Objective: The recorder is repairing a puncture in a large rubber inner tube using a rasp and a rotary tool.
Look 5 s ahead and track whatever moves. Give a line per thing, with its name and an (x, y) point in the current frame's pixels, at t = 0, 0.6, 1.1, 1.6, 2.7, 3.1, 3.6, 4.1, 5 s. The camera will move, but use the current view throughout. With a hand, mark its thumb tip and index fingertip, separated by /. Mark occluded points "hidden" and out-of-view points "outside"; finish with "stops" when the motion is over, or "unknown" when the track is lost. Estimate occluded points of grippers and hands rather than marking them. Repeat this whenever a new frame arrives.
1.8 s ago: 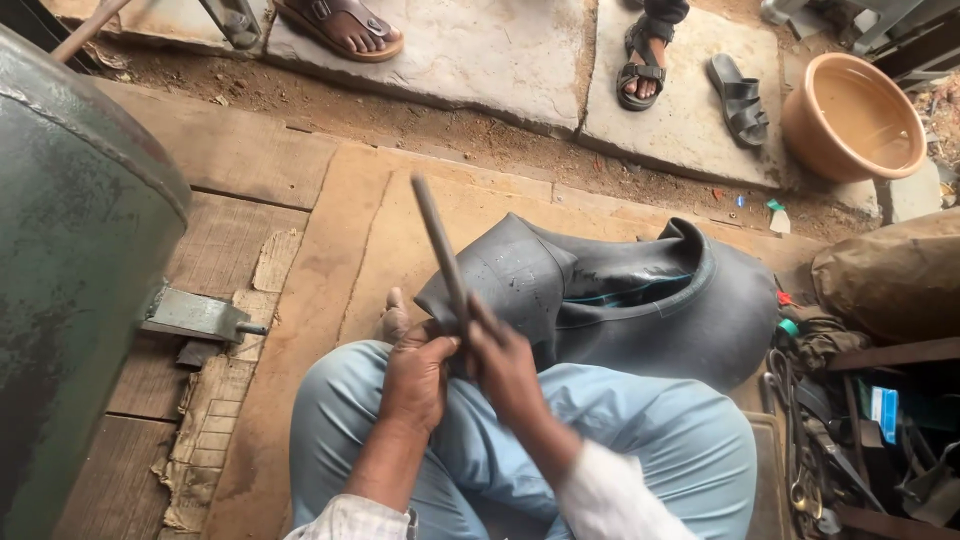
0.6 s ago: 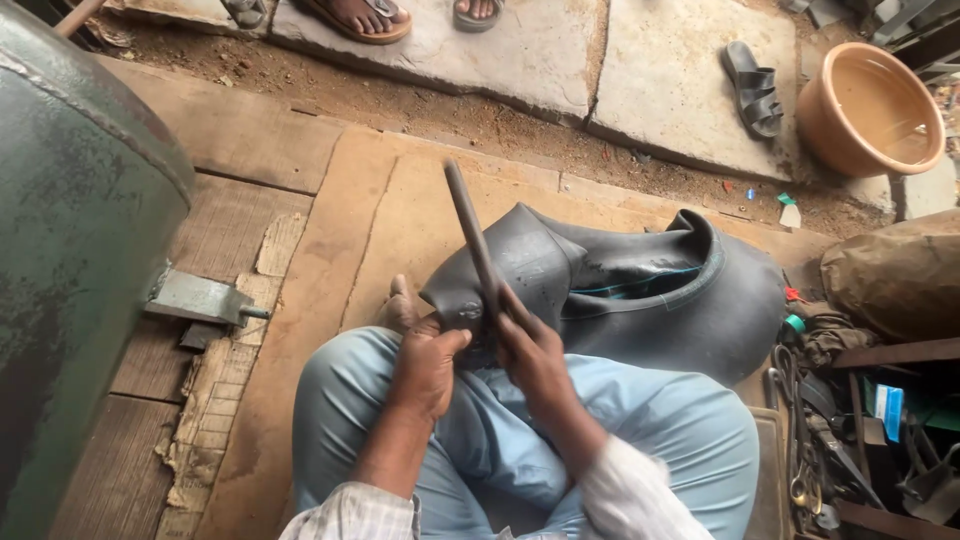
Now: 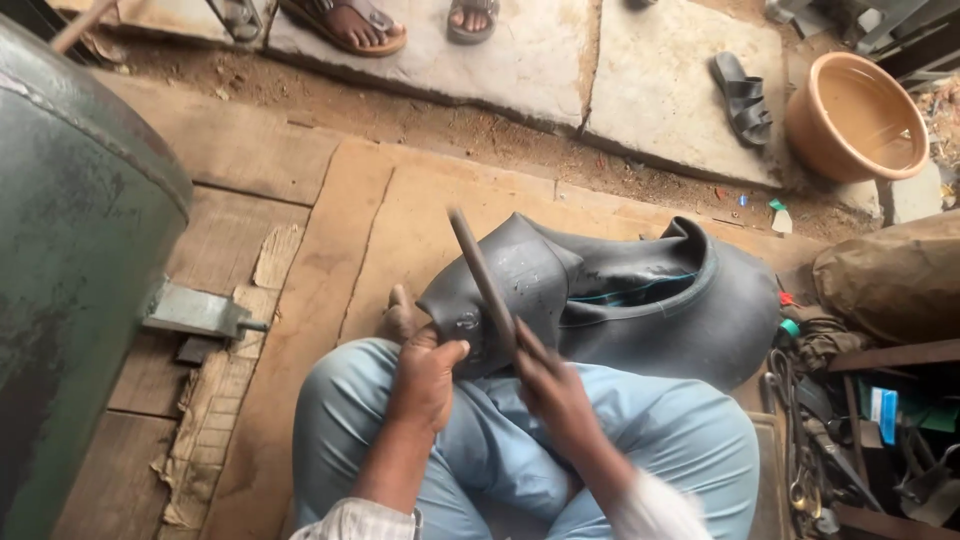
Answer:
long metal rasp: (490, 293) (496, 340) (499, 304) (486, 294) (505, 307) (475, 236) (482, 236) (465, 244) (502, 364)
right hand: (525, 361)/(515, 330) (535, 407)/(524, 374) (532, 373)/(524, 343) (517, 366)/(512, 333) (534, 382)/(531, 348) (494, 314)/(493, 281) (496, 315)/(495, 288) (491, 323)/(490, 292) (529, 422)/(520, 390)

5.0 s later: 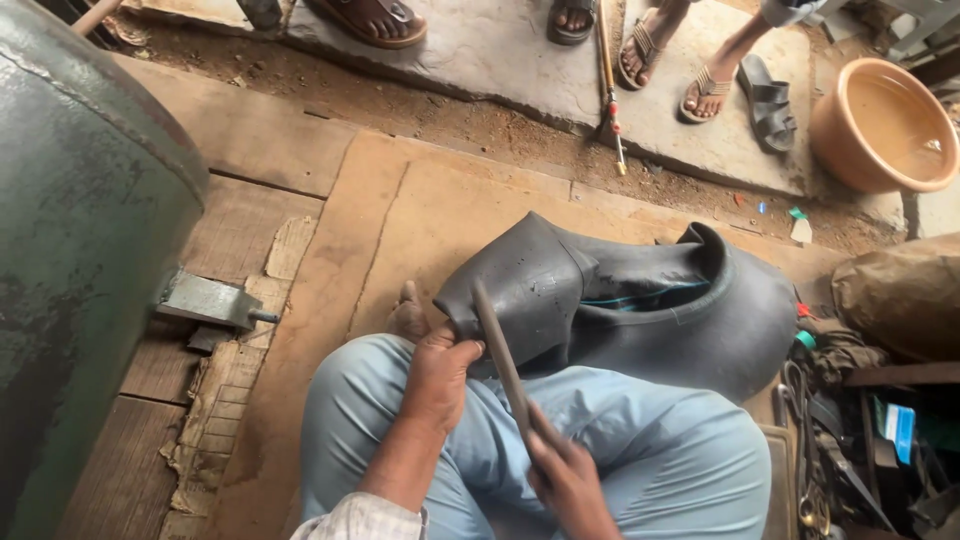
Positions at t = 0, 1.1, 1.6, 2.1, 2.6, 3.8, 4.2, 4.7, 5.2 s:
long metal rasp: (506, 368) (494, 345) (496, 368) (504, 388) (505, 390) (477, 315) (508, 391) (517, 376) (501, 350)
right hand: (531, 427)/(523, 394) (522, 413)/(512, 382) (523, 432)/(513, 402) (530, 441)/(522, 406) (537, 451)/(531, 415) (506, 392)/(501, 357) (539, 450)/(531, 418) (547, 431)/(540, 397) (537, 417)/(529, 381)

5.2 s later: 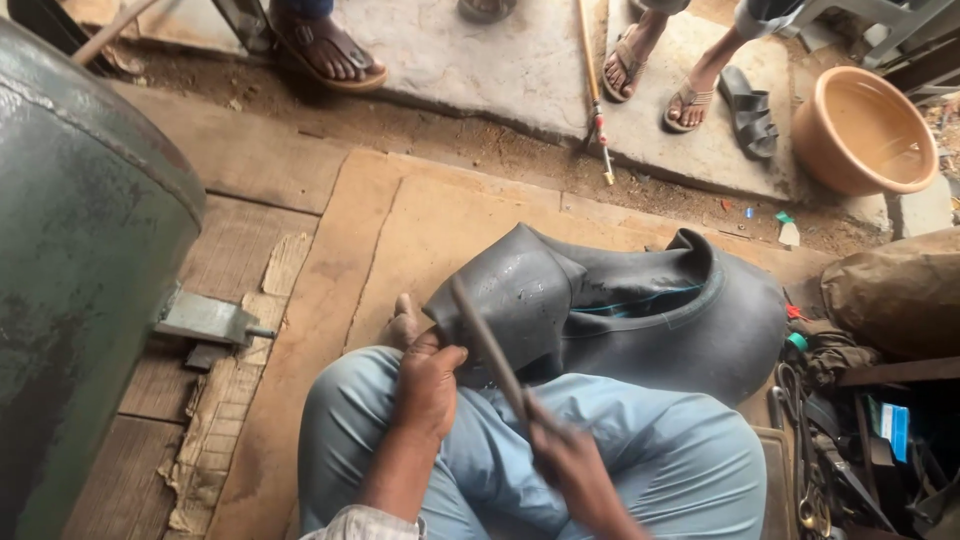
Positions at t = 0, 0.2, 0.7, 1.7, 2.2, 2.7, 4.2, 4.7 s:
long metal rasp: (494, 357) (470, 318) (486, 345) (506, 388) (507, 395) (509, 387) (543, 322) (501, 330)
left hand: (463, 353)/(471, 328) (466, 353)/(475, 327) (465, 353)/(474, 324) (467, 355)/(473, 323) (467, 353)/(475, 324) (471, 356)/(476, 323) (444, 311)/(415, 304) (434, 313)/(412, 298)
right hand: (531, 420)/(523, 386) (503, 401)/(495, 372) (513, 417)/(506, 388) (533, 437)/(526, 406) (542, 450)/(533, 420) (548, 451)/(541, 415) (562, 381)/(561, 401) (514, 383)/(523, 405)

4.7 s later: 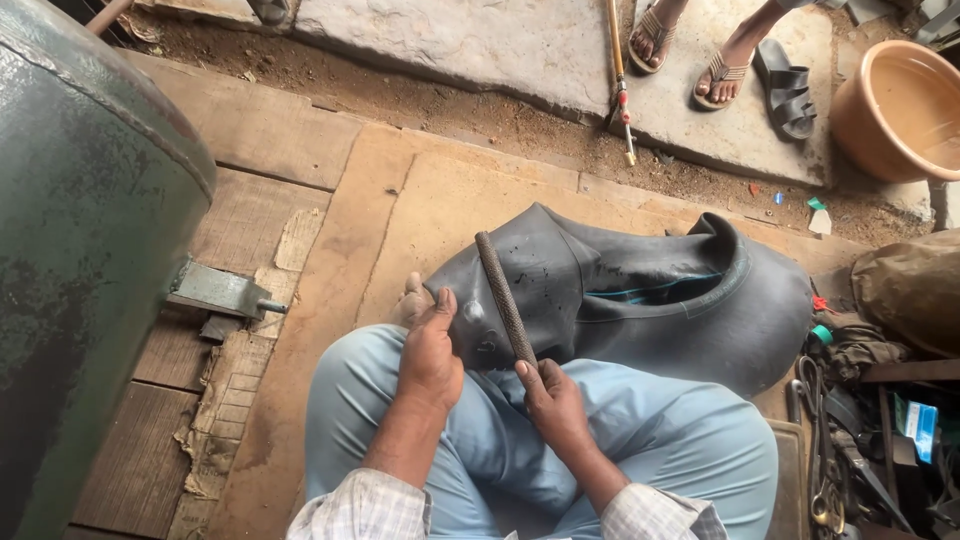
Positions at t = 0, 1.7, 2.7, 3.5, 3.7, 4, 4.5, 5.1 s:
long metal rasp: (509, 312) (765, 497) hidden hidden hidden hidden hidden hidden
red electric rotary tool: hidden outside hidden (572, 409) (562, 398) (566, 407) (561, 395) (565, 404)
large black rubber inner tube: (627, 295) (591, 307) (626, 318) (591, 300) stops
left hand: (440, 291)/(419, 275) (402, 331)/(418, 319) (436, 300)/(407, 277) (430, 296)/(389, 282) (431, 298)/(392, 283) (430, 298)/(410, 278) (431, 296)/(391, 288) (429, 294)/(388, 285)
right hand: (519, 366)/(527, 388) outside unknown

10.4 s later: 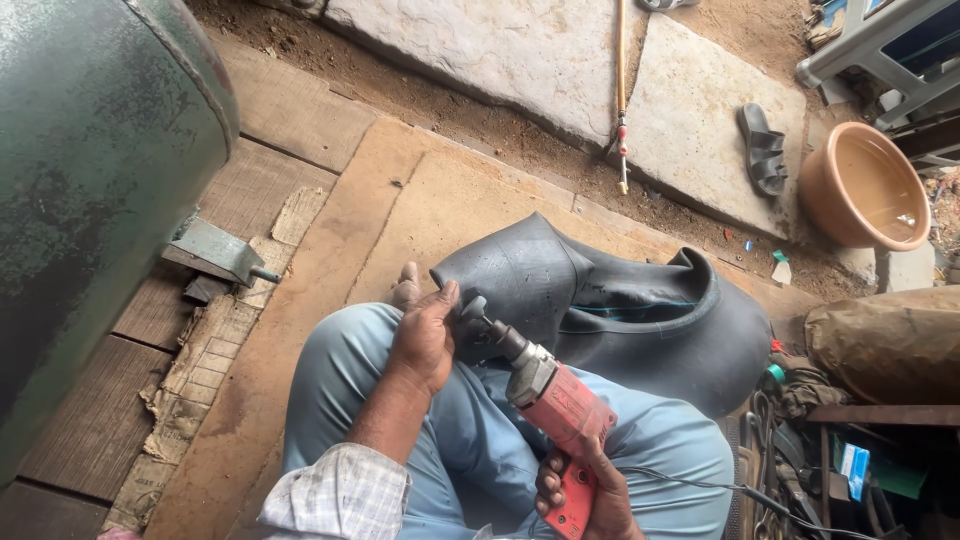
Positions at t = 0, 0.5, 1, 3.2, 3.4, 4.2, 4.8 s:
large black rubber inner tube: (605, 310) (600, 312) (602, 311) (622, 312) (624, 315) (615, 310) (616, 309)

